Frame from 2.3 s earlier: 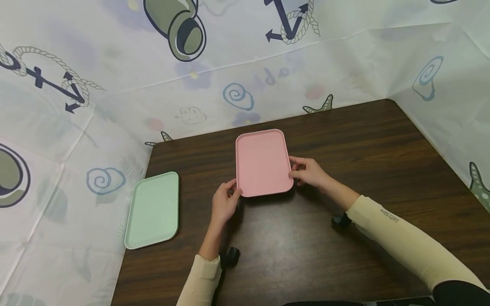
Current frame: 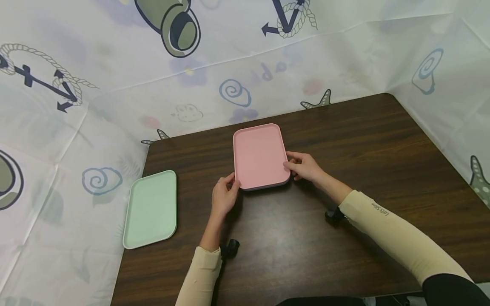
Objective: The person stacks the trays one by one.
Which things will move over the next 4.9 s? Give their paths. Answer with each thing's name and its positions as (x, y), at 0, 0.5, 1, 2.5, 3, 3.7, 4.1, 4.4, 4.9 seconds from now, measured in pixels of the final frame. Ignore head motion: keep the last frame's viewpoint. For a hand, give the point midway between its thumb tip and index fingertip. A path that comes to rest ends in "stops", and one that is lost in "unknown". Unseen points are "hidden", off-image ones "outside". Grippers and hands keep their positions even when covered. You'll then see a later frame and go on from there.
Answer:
pink tray: (260, 156) (250, 156) stops
mint green tray: (151, 209) (151, 209) (151, 209) (155, 208) (160, 214) (171, 209) (190, 202) (217, 199) (261, 207)
left hand: (230, 176) (217, 182) (149, 207) (126, 241) (137, 247) (156, 244) (174, 241) (194, 238) (230, 242)
right hand: (279, 158) (280, 160) (282, 158) (182, 221) (187, 216) (197, 207) (221, 207) (247, 211) (291, 231)

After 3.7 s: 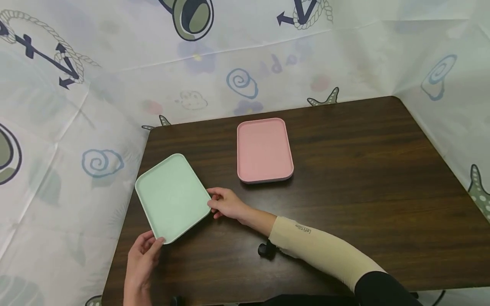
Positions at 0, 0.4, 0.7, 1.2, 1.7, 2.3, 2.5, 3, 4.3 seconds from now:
mint green tray: (174, 198) (195, 191) (222, 190) (267, 200) (271, 201) (272, 188) (271, 184) (268, 174) (266, 154)
left hand: (156, 233) (175, 230) (197, 228) (233, 234) (239, 232) (238, 215) (237, 210) (235, 198) (233, 173)
right hand: (200, 197) (225, 198) (251, 204) (295, 226) (298, 226) (296, 211) (294, 205) (291, 193) (287, 168)

